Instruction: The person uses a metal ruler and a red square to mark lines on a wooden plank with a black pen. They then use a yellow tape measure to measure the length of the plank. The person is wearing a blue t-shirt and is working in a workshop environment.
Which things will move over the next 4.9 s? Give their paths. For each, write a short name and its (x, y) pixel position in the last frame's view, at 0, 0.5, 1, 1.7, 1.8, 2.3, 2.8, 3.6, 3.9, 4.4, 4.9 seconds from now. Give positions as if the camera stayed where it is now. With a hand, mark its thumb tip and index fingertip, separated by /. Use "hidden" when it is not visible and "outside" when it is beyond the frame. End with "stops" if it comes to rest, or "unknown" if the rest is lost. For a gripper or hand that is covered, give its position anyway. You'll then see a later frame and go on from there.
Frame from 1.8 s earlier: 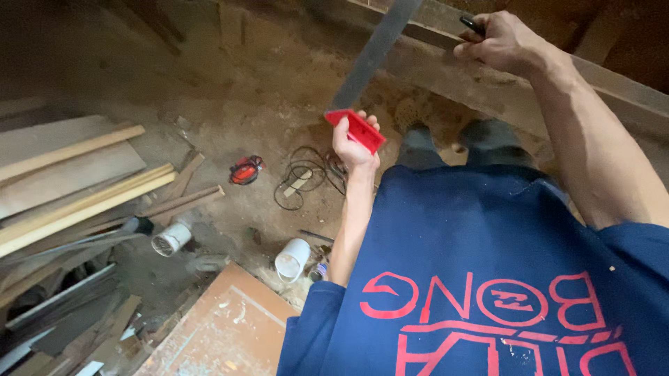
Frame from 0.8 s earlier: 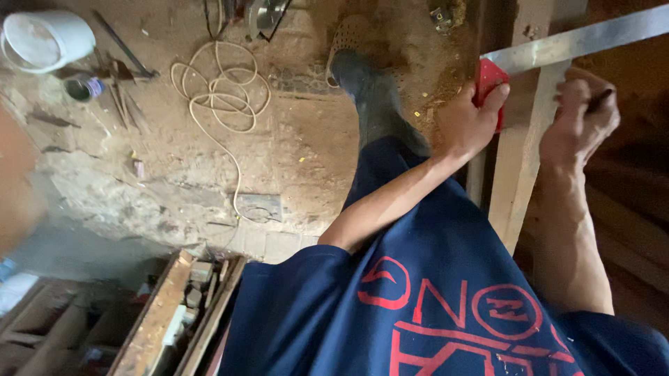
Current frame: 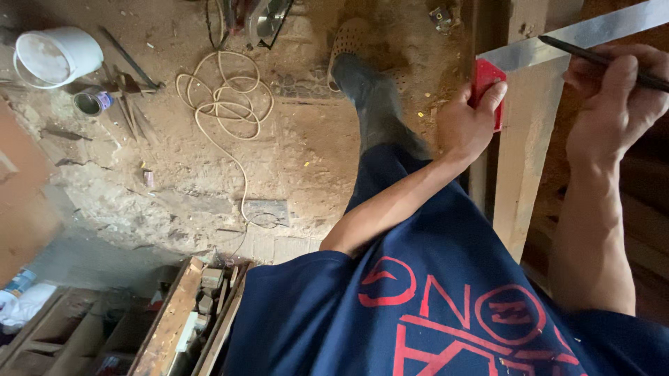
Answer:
metal try square with red handle: (525, 54) (521, 57) (513, 57) (525, 15) (524, 13) (517, 17) (501, 19) outside outside outside outside
black pen: (604, 62) (588, 56) (598, 47) (614, 32) (617, 24) outside (563, 2) outside outside outside outside
left hand: (503, 85)/(491, 92) (498, 87)/(489, 90) (496, 86)/(480, 94) (503, 48)/(487, 55) (501, 47)/(488, 52) (501, 47)/(482, 63) (494, 49)/(476, 58) outside outside outside outside
right hand: (623, 68)/(605, 65) (601, 57)/(592, 56) (550, 57)/(553, 55) (635, 39)/(621, 41) (638, 27)/(616, 33) outside outside/(560, 4) outside outside outside outside

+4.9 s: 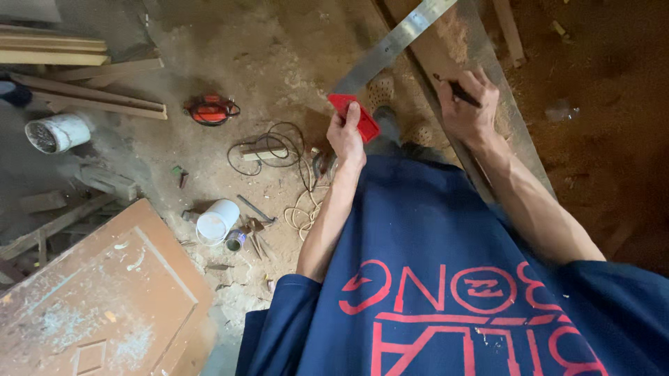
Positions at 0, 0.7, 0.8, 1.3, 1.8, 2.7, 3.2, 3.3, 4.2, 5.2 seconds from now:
metal try square with red handle: (364, 71) (384, 70) (375, 54) outside outside outside outside outside outside outside
black pen: (459, 91) (521, 88) (514, 71) outside outside outside outside outside outside outside
left hand: (351, 105)/(353, 106) (366, 108)/(367, 107) (363, 90)/(364, 89) outside outside outside outside outside outside outside
right hand: (448, 76)/(449, 77) (505, 86)/(505, 76) (502, 68)/(498, 60) outside outside outside outside outside outside outside

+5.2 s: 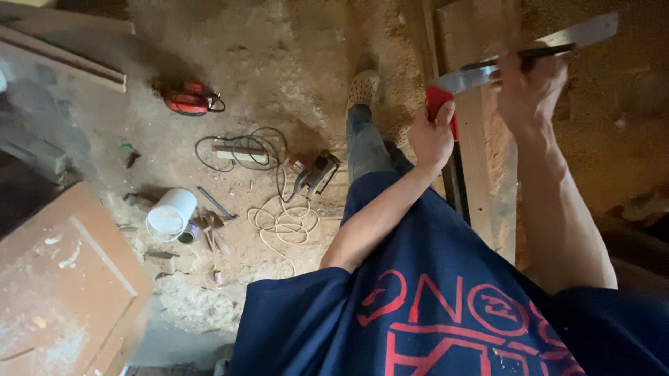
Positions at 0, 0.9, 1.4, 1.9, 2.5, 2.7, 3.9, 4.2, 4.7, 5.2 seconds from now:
metal try square with red handle: (470, 77) (516, 246) (483, 321) (454, 308) (451, 314) (471, 315) outside (483, 367) (493, 362) (499, 364)
black pen: (521, 56) (518, 253) (508, 330) (486, 330) (461, 331) (470, 325) outside outside (467, 366) outside
left hand: (450, 103)/(442, 108) (503, 253)/(508, 243) (456, 229)/(504, 221) (479, 207)/(494, 193) (456, 218)/(494, 219) (435, 280)/(471, 286) (481, 356)/(504, 360) (476, 354)/(495, 356) (470, 363)/outside (470, 359)/(487, 372)
right hand: (511, 47)/(503, 61) (535, 245)/(534, 251) (506, 314)/(503, 321) (475, 311)/(472, 311) (466, 314)/(462, 314) (479, 312)/(474, 308) outside (462, 369)/outside (470, 357)/(465, 364) outside

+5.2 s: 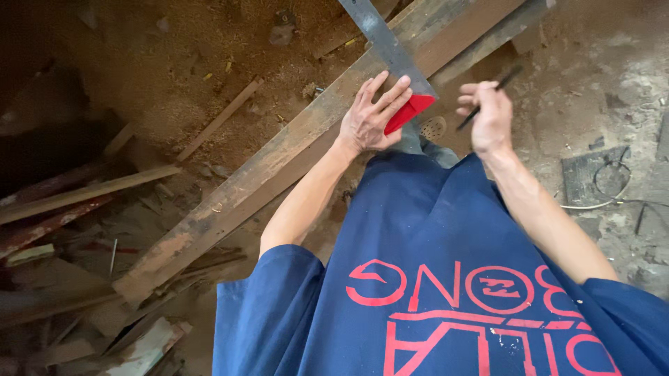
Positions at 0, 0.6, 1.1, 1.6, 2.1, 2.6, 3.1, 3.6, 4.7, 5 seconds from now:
metal try square with red handle: (397, 61) (395, 54) (437, 29) outside outside outside outside outside outside outside
black pen: (489, 98) (470, 94) (475, 59) outside outside outside outside outside outside outside
left hand: (397, 127)/(409, 90) (398, 126)/(410, 87) (438, 100)/(452, 60) outside outside outside outside outside outside outside
right hand: (488, 79)/(475, 96) (455, 89)/(454, 90) (447, 78)/(463, 81) outside outside outside outside outside outside outside

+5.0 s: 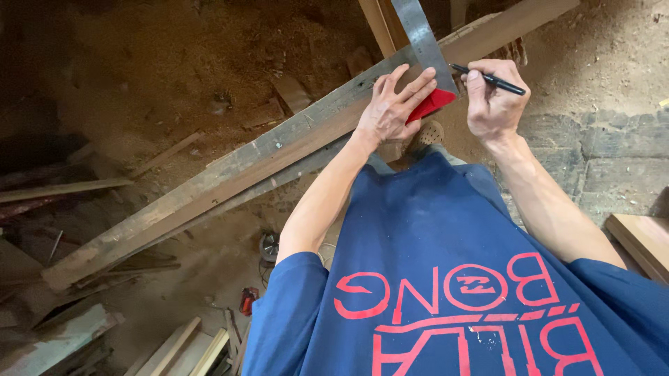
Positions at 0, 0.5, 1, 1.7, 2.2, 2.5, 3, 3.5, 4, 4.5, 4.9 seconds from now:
metal try square with red handle: (430, 55) (430, 54) (448, 36) (339, 51) (265, 129) (277, 143) (279, 171) (269, 265) (220, 289) (188, 266) (142, 268)
black pen: (488, 78) (484, 89) hidden hidden hidden hidden (308, 152) (258, 237) (226, 292) (185, 257) (155, 272)
left hand: (415, 123)/(434, 82) (418, 119)/(437, 79) (441, 108)/(459, 64) (313, 148)/(290, 133) (306, 117)/(298, 123) unknown
right hand: (476, 69)/(475, 69) (466, 77)/(466, 74) (458, 80)/(466, 83) (357, 55)/(370, 50) (279, 126)/(281, 122) (292, 136)/(293, 133) (300, 166)/(303, 161) (281, 277)/(267, 264) (233, 300)/(229, 292) (193, 261)/(187, 252) (160, 280)/(156, 269)

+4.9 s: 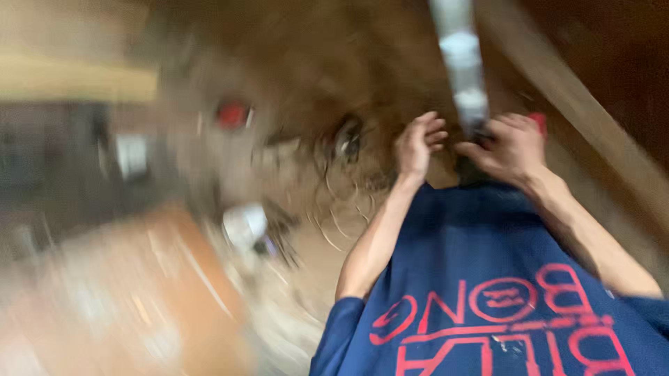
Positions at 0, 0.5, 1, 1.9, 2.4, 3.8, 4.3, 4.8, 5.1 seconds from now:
metal try square with red handle: (470, 96) (545, 194) (561, 254) outside outside (602, 346) (572, 311) (547, 280) (520, 242)
black pen: (482, 135) (501, 208) (525, 258) (629, 286) (667, 192) (598, 366) (559, 320) (537, 296) (509, 258)
left hand: (421, 115)/(434, 109) (424, 148)/(421, 150) (510, 201)/(508, 197) (617, 205)/(617, 197) (641, 154)/(644, 145) (555, 298)/(552, 289) (507, 302)/(506, 302) (551, 323)/(554, 322) (533, 286)/(534, 285)
right hand: (462, 143)/(491, 138) (491, 206)/(499, 222) (517, 263)/(521, 271) (621, 287)/(625, 294) (665, 194)/(661, 204) (594, 374)/(602, 374) (551, 327)/(559, 333) (543, 308)/(548, 303) (518, 267)/(522, 266)

